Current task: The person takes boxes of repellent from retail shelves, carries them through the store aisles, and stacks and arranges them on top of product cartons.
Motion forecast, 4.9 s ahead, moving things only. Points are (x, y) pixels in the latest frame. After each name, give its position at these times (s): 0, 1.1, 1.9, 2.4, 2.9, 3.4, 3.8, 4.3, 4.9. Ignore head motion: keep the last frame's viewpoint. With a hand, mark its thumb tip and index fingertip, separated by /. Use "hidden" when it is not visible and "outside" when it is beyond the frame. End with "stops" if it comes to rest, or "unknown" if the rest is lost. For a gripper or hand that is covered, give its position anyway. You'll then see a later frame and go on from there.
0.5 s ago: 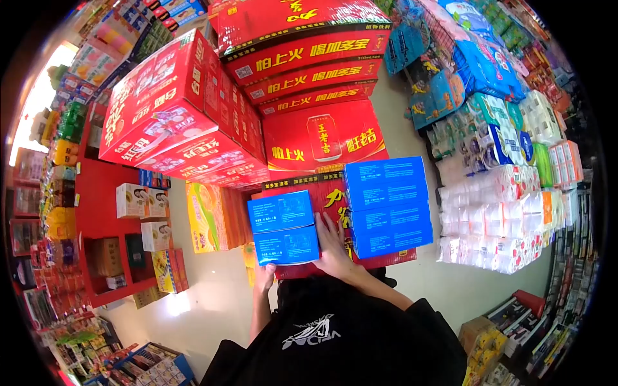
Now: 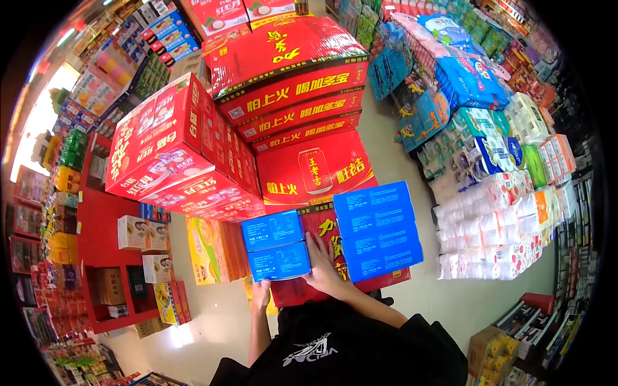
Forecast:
left hand: (265, 280)/(266, 267) (259, 265)/(253, 245) (246, 230)/(260, 224) (249, 234)/(262, 229) (250, 228)/(263, 223) (247, 228)/(259, 223) (241, 279)/(257, 252) (264, 273)/(263, 257) (263, 263)/(264, 252)

